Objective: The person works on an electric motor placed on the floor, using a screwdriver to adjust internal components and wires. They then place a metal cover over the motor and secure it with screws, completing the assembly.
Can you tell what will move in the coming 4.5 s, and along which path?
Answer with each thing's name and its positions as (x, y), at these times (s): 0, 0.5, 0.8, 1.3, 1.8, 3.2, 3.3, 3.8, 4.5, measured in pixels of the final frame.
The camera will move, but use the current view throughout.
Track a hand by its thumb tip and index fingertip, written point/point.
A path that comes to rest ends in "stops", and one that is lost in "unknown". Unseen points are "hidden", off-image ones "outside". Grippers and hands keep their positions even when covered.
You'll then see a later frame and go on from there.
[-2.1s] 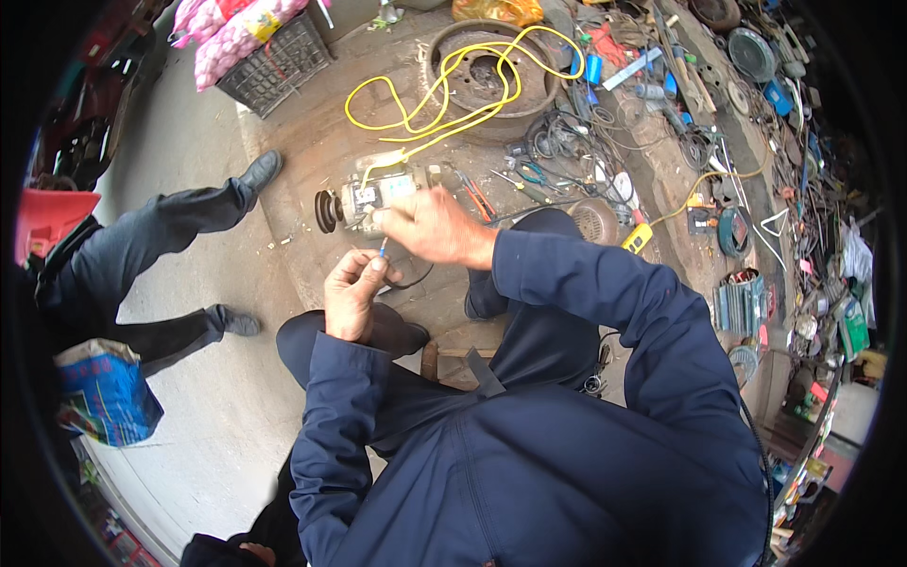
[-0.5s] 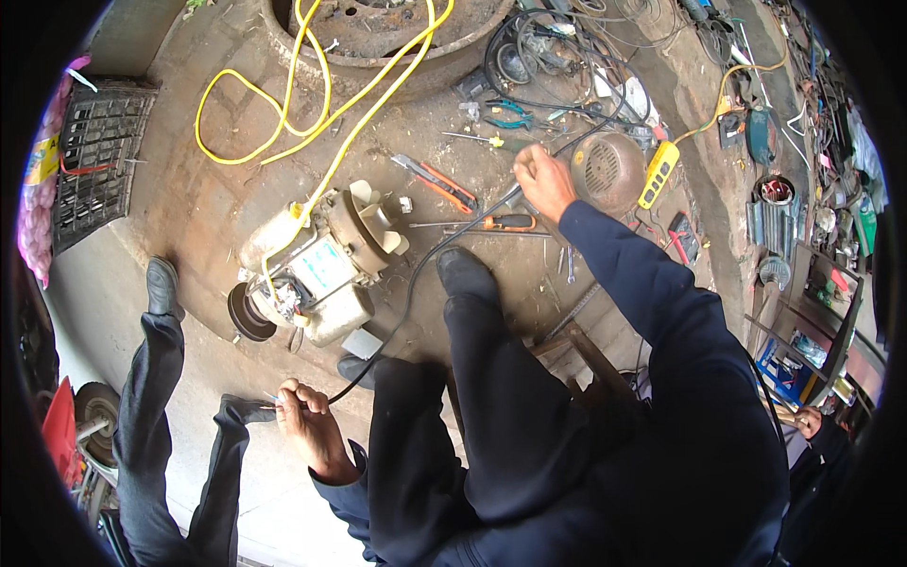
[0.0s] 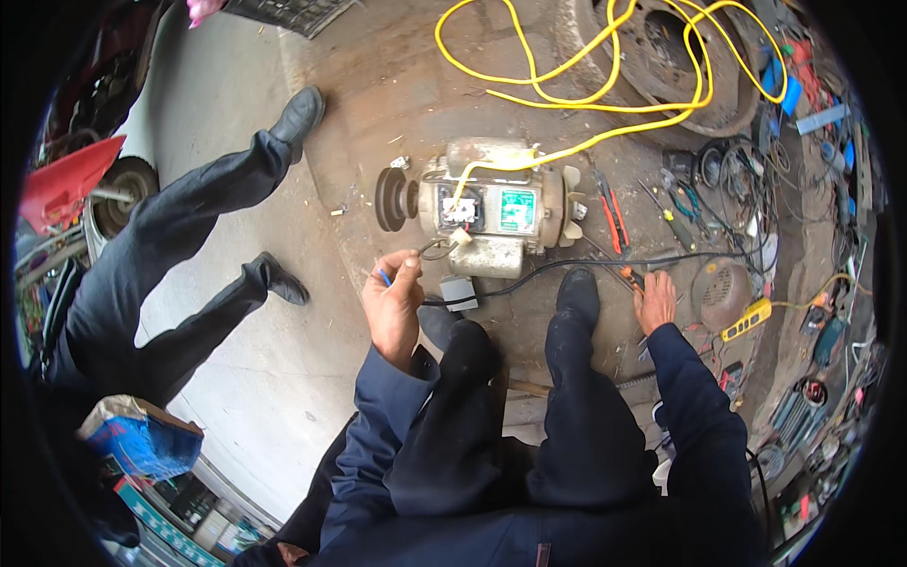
orange and black screwdriver: (626, 272) (694, 301) (719, 311) (709, 306) (639, 251) (392, 266) (389, 268) (399, 243) (421, 238)
black power cable with blue wire end: (507, 289) (576, 254) (601, 253) (587, 251) (570, 255) (462, 280) stops
yellow cable: (612, 105) (612, 105) (612, 105) (612, 105) (605, 104) (563, 100) (563, 99) (561, 94) (554, 98)
left hand: (411, 258)/(413, 255) (441, 218)/(434, 207) (443, 194)/(429, 182) (448, 188)/(437, 185) (454, 186)/(445, 188) stops
right hand: (637, 293)/(646, 278) (703, 317)/(713, 304) (724, 309)/(730, 306) (719, 304)/(727, 295) (687, 249)/(692, 235) (433, 273)/(425, 261) (433, 276)/(419, 263) (467, 251)/(417, 234) (487, 240)/(440, 207)

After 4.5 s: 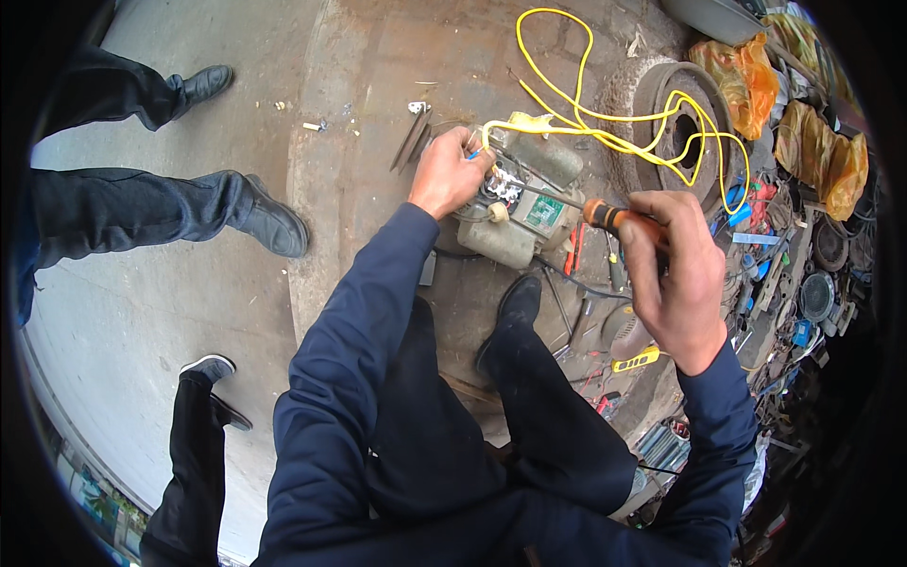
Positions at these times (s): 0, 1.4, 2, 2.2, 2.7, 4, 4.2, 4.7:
orange and black screwdriver: (601, 215) (581, 218) (556, 228) (542, 237) (557, 226) (576, 215) (601, 209) (548, 236)
black power cable with blue wire end: (456, 255) (456, 255) (457, 255) (455, 255) (453, 254) (445, 233) (446, 237) (488, 231)
left hand: (488, 154)/(475, 159) (491, 154)/(478, 159) (489, 152)/(478, 158) (487, 151)/(478, 155) (480, 152)/(467, 156) (452, 188)/(451, 172) (441, 193)/(443, 181) (486, 240)/(475, 231)
right hand: (625, 240)/(632, 201) (620, 251)/(617, 222) (577, 269)/(581, 246) (571, 292)/(565, 277) (589, 268)/(581, 242) (605, 249)/(606, 220) (632, 237)/(642, 211) (524, 230)/(517, 206)

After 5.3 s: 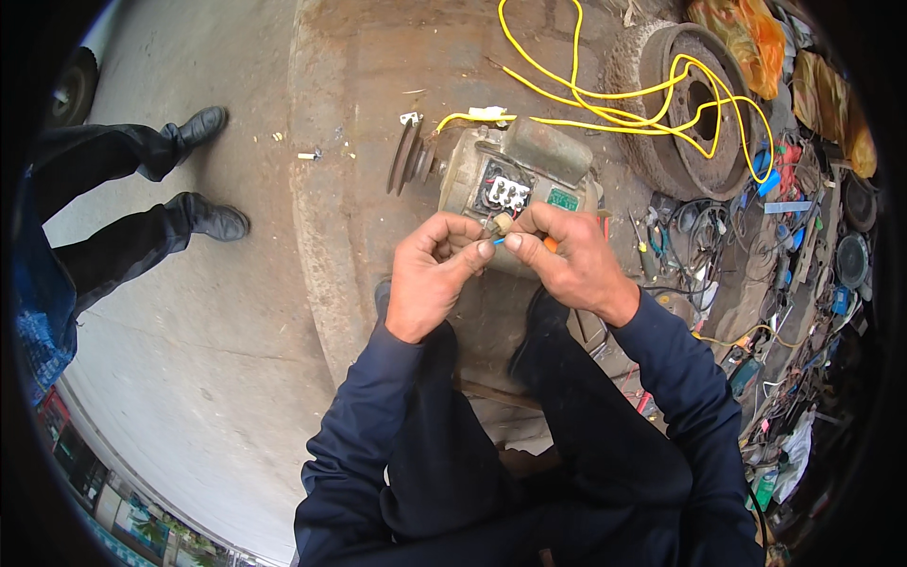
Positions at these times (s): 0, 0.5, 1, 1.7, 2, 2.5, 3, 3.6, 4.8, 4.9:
orange and black screwdriver: (550, 244) hidden hidden (559, 266) (543, 263) (540, 264) (538, 262) (538, 254) (562, 284) (563, 284)
black power cable with blue wire end: (496, 242) (472, 194) (478, 196) (487, 198) (485, 197) (484, 199) (485, 198) (487, 197) stops
left hand: (489, 242)/(481, 235) (462, 197)/(459, 196) (471, 199)/(469, 198) (478, 200)/(474, 200) (478, 200)/(475, 201) (477, 201)/(474, 201) (477, 201)/(475, 200) (478, 203)/(476, 200) (486, 201)/(486, 192) (486, 200)/(486, 191)
right hand: (512, 238)/(523, 238) (503, 206)/(517, 193) (501, 205)/(511, 195) (539, 177)/(536, 166) (522, 180)/(520, 169) (522, 181)/(519, 169) (515, 183)/(513, 171) (513, 186)/(513, 177) (523, 216)/(509, 194) (522, 218)/(509, 192)

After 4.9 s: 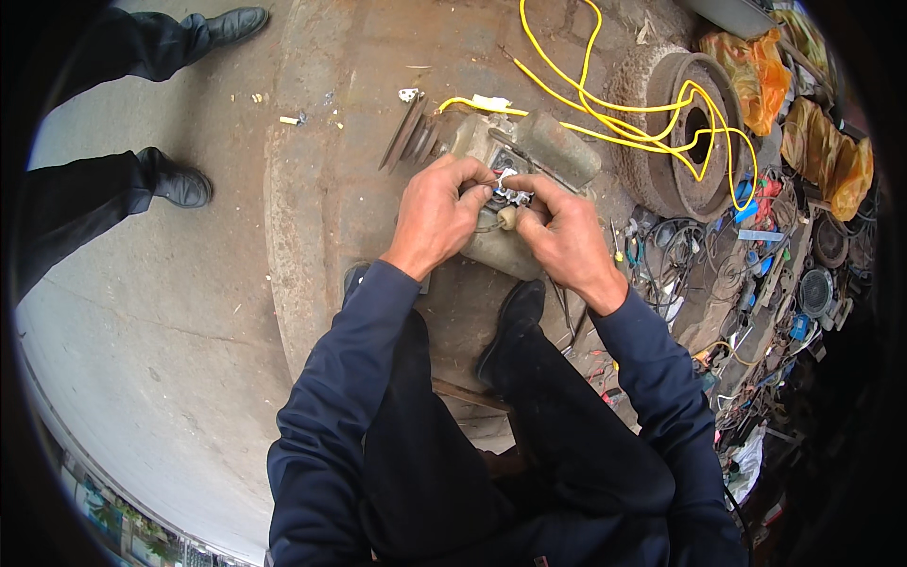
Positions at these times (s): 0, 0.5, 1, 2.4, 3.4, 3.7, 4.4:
orange and black screwdriver: (558, 288) (555, 291) (539, 322) (683, 225) (654, 222) (646, 220) (610, 245)
black power cable with blue wire end: (495, 189) (495, 187) (402, 223) (470, 203) (405, 221) stops
left hand: (487, 191)/(487, 182) (484, 188)/(482, 179) (489, 196)/(485, 188) (492, 197)/(482, 197) (492, 198)/(490, 202) stops
right hand: (524, 215)/(512, 186) (520, 220)/(512, 194) (534, 215)/(508, 191) (789, 200)/(794, 169) (763, 209)/(777, 176) (757, 208)/(773, 172) (637, 277)/(656, 230)

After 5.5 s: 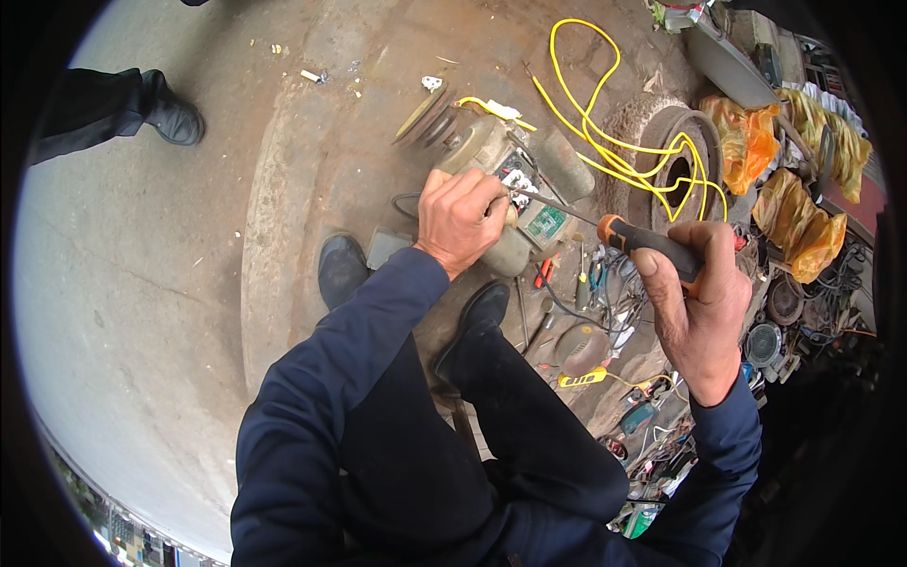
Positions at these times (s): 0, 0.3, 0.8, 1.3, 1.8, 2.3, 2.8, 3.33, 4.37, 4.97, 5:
orange and black screwdriver: (624, 235) (628, 233) (623, 234) (621, 232) (623, 231) (650, 242) (694, 259) (551, 208) (554, 209) (542, 238) (542, 238)
black power cable with blue wire end: (398, 203) (398, 201) (400, 201) (399, 202) (403, 201) (405, 202) (482, 191) (500, 188) (495, 179) stops
left hand: (499, 195)/(498, 199) (498, 195)/(497, 200) (501, 194)/(501, 199) (500, 195)/(498, 199) (496, 195)/(494, 198) (495, 190)/(490, 191) (485, 193)/(483, 183) (492, 189)/(502, 182) (495, 174)/(483, 171) stops
right hand: (634, 267)/(673, 214) (638, 257)/(672, 222) (639, 256)/(680, 225) (635, 259)/(660, 229) (635, 250)/(662, 211) (660, 276)/(679, 224) (708, 265)/(716, 241) (538, 201)/(538, 178) (540, 193)/(543, 185) (553, 171)/(548, 163) (552, 171)/(547, 163)

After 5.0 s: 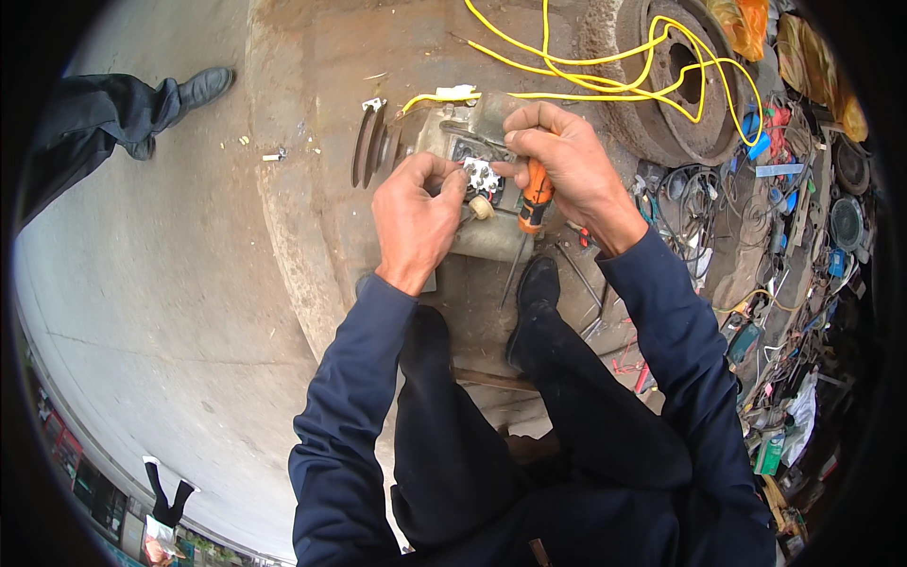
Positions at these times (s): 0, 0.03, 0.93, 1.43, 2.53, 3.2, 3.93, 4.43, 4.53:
left hand: (455, 174)/(450, 176) (455, 173)/(450, 175) (457, 176)/(451, 177) (457, 177)/(451, 178) (469, 174)/(470, 170) stops
right hand: (509, 137)/(503, 130) (508, 137)/(502, 131) (508, 143)/(502, 137) (505, 146)/(498, 138) (512, 156)/(505, 149) (514, 151)/(505, 144) (506, 191)/(493, 165) (503, 196)/(494, 169) (506, 190)/(496, 166)

